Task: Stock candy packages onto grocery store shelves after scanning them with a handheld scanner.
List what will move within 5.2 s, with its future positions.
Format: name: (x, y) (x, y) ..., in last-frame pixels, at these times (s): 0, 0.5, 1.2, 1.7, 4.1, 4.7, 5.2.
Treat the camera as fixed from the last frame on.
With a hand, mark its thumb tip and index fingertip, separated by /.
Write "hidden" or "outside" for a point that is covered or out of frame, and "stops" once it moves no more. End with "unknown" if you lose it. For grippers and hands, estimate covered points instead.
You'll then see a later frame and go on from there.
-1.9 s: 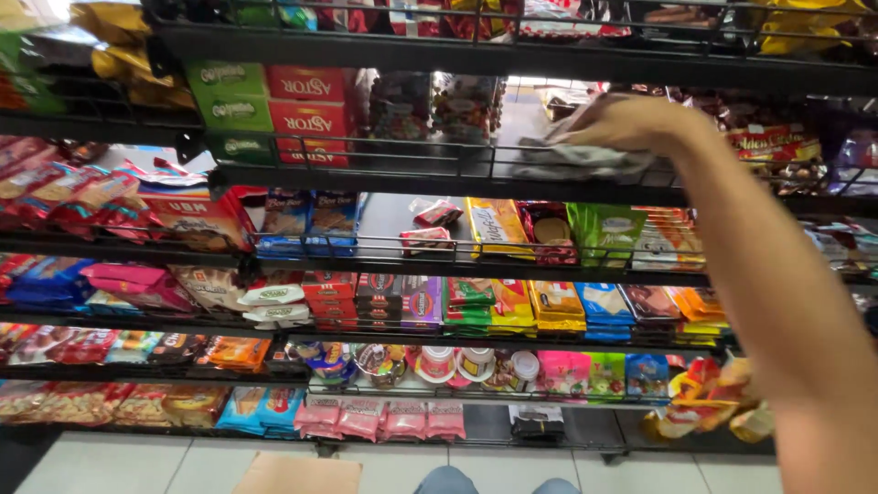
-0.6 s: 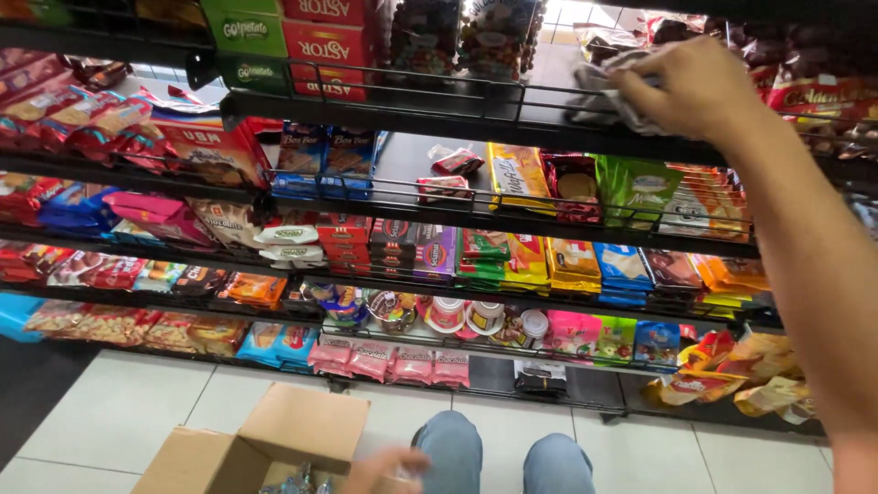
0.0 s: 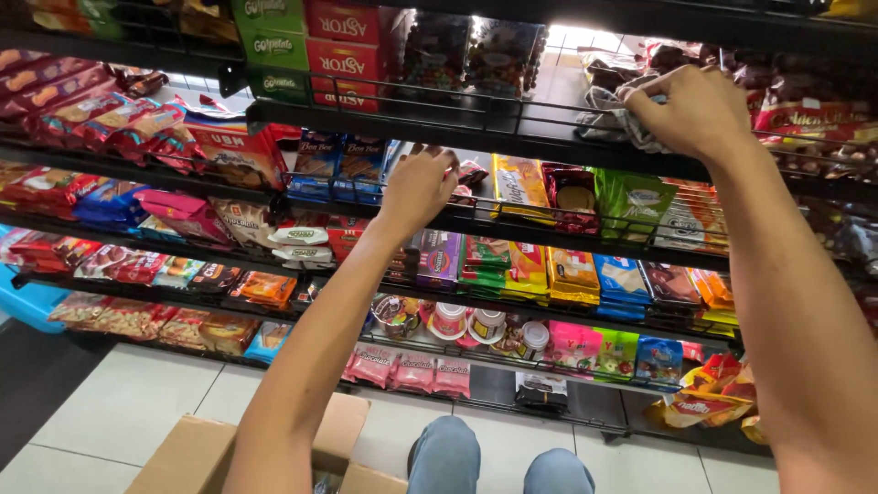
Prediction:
grey checked cloth: (620, 115) (620, 115) (622, 115) (623, 117) (674, 209) (578, 423) (574, 432)
small red and white snack packet: (469, 174) (468, 172) (468, 175) (467, 188) (475, 193) stops
left hand: (456, 171)/(453, 164) (467, 197)/(449, 180) (464, 185)/(453, 161) (457, 192)/(466, 173) outside/(331, 476) outside outside
right hand: (625, 98)/(634, 94) (625, 96)/(636, 93) (625, 99)/(634, 94) (627, 100)/(636, 95) (729, 220)/(722, 243) (587, 408)/(560, 396) (591, 410)/(568, 395)

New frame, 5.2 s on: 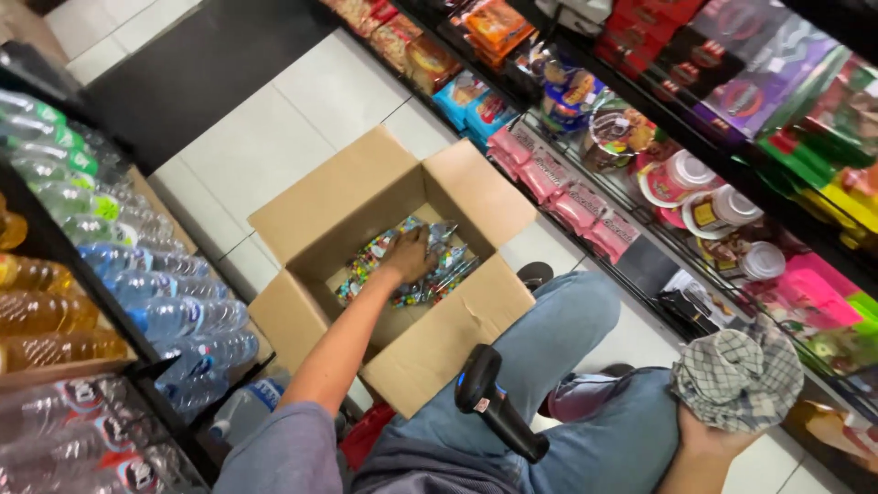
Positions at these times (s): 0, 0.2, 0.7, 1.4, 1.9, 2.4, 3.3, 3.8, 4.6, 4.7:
grey checked cloth: (738, 377) (748, 370) (700, 338) (646, 326) (650, 321) (659, 329) (647, 315) (722, 375) (664, 342) (635, 335)
clear bag of colourful candy: (428, 255) (434, 245) (524, 251) (627, 331) (628, 328) (619, 343) (616, 302) (650, 369) (637, 371) (644, 368)
left hand: (438, 253)/(426, 223) (430, 224)/(428, 220) (482, 215)/(549, 221) (621, 289)/(682, 311) (617, 286)/(675, 297) (611, 308)/(656, 318) (602, 318)/(644, 325) (649, 345)/(663, 338) (648, 332)/(693, 336) (650, 329)/(699, 329)
right hand: (787, 379)/(771, 345) (797, 376)/(775, 351) (743, 368)/(752, 346) (641, 343)/(664, 330) (649, 336)/(666, 326) (658, 333)/(678, 321) (630, 352)/(658, 335) (747, 382)/(752, 373) (666, 364)/(695, 351) (647, 366)/(673, 352)

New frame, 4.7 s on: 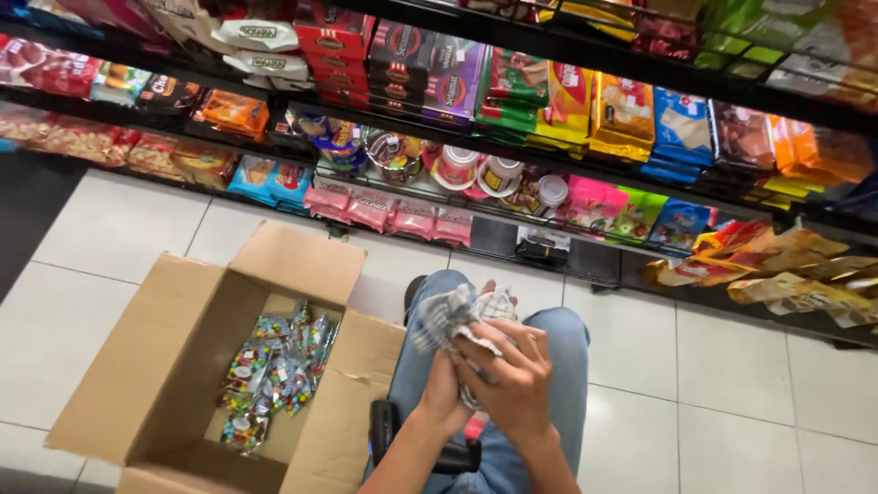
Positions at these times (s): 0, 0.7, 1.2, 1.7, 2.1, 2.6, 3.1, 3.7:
grey checked cloth: (460, 327) (481, 317) (506, 318) (546, 361) (565, 372) stops
black handheld barcode scanner: (418, 445) (418, 445) (418, 445) (418, 445) (411, 444) (487, 362) (429, 417) hidden
clear bag of colourful candy: (473, 350) (446, 321) (455, 334) (404, 315) (414, 292) (406, 294) (383, 304) (393, 284)
left hand: (458, 317)/(492, 294) (413, 301)/(467, 283) (424, 323)/(465, 311) (381, 307)/(423, 288) (400, 300)/(392, 283) (386, 299)/(385, 273) (362, 296)/(372, 276) (370, 267)/(414, 258)
right hand: (469, 348)/(474, 327) (474, 345)/(479, 324) (505, 340)/(509, 326) (539, 390)/(568, 330) (427, 479)/(420, 418) (479, 401)/(482, 392) (440, 456)/(441, 406) (473, 369)/(473, 333)

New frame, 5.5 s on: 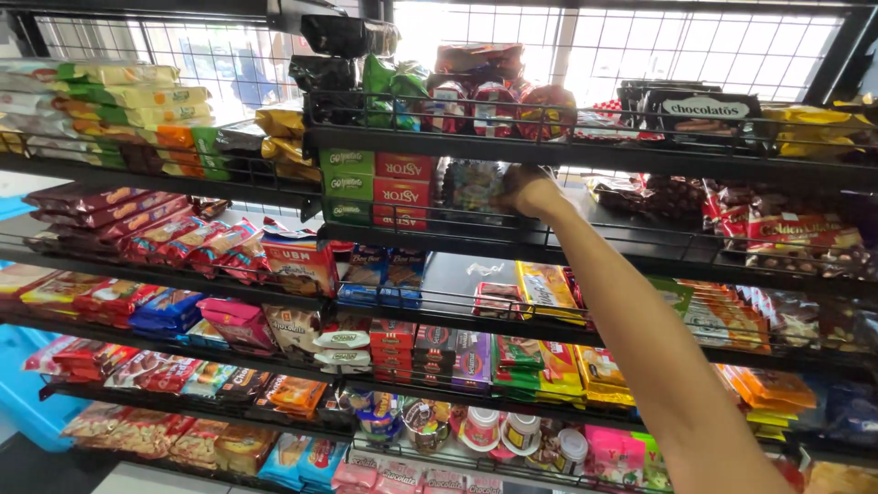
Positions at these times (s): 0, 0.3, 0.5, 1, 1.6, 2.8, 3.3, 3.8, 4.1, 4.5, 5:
right hand: (492, 205)/(504, 201) (487, 201)/(501, 189) (486, 198)/(502, 186) (484, 217)/(502, 209) outside outside outside outside outside outside outside

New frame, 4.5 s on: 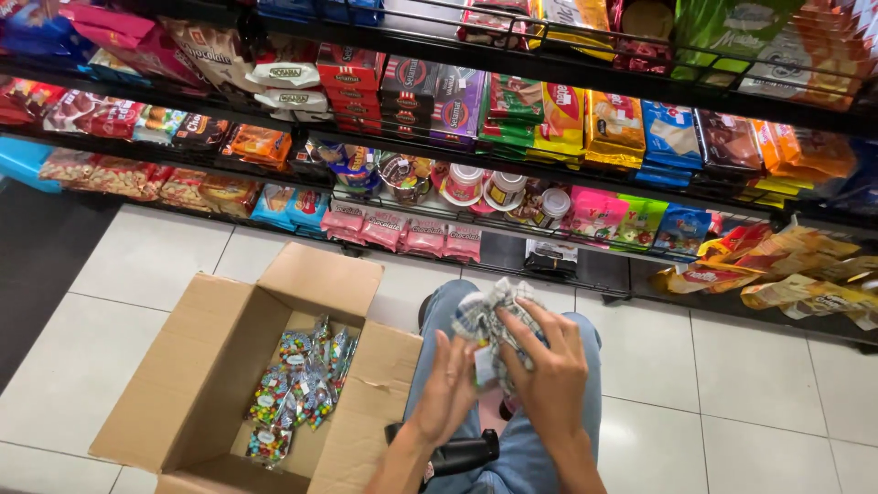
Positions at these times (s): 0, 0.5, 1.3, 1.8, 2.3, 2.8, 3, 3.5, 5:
grey checked cloth: (497, 322) (491, 320) (489, 330) (564, 332) (474, 353) (445, 362) (440, 352) (430, 358) (561, 388)
clear bag of colourful candy: (484, 361) (483, 361) (482, 364) (468, 338) (466, 374) (471, 314) (482, 323) (480, 310) (417, 318)
left hand: (433, 332)/(485, 330) (442, 331)/(494, 312) (453, 340)/(483, 321) (441, 324)/(459, 314) (466, 330)/(480, 303) (443, 322)/(484, 303) (454, 330)/(485, 301) (453, 329)/(479, 296) (379, 311)/(412, 275)
right hand: (499, 348)/(499, 312) (492, 349)/(492, 315) (499, 342)/(502, 314) (594, 325)/(596, 310) (473, 399)/(480, 350) (451, 395)/(449, 358) (449, 390)/(445, 360) (441, 388)/(440, 360) (572, 385)/(585, 346)

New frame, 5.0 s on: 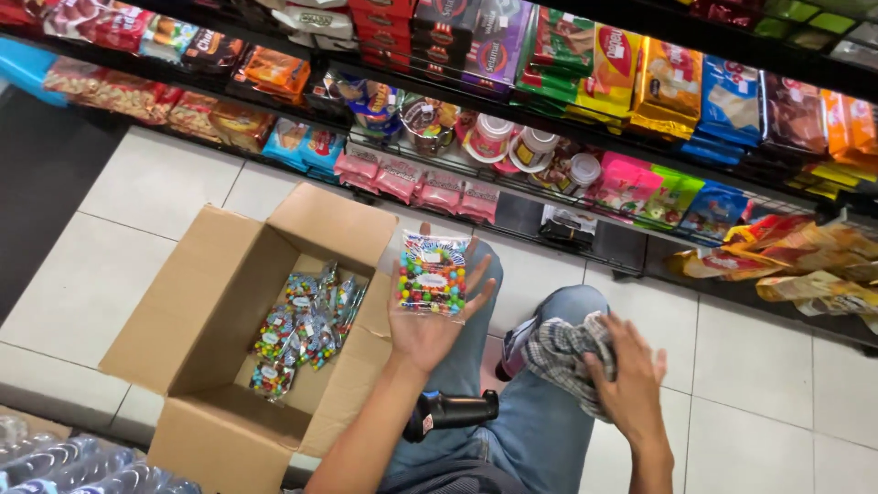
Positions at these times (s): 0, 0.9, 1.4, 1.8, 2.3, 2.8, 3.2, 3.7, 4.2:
grey checked cloth: (569, 360) (592, 375) (592, 375) (592, 375) (592, 375) (592, 375) (592, 375) hidden hidden
black handheld barcode scanner: (443, 412) (418, 403) (510, 347) (492, 357) (419, 419) (441, 423) hidden hidden hidden
clear bag of colourful candy: (432, 274) (434, 254) (439, 264) (434, 263) (438, 264) (433, 282) (529, 265) outside hidden
left hand: (394, 264)/(431, 229) (394, 245)/(429, 229) (394, 250)/(435, 234) (396, 250)/(435, 234) (402, 255)/(425, 244) (430, 249)/(458, 255) (540, 220)/(591, 221) outside outside
right hand: (581, 358)/(600, 320) (428, 431)/(430, 387) (500, 376)/(505, 357) (489, 391)/(496, 360) (444, 444)/(424, 392) (496, 359)/(492, 326) (534, 283)/(554, 248) (719, 18)/outside outside

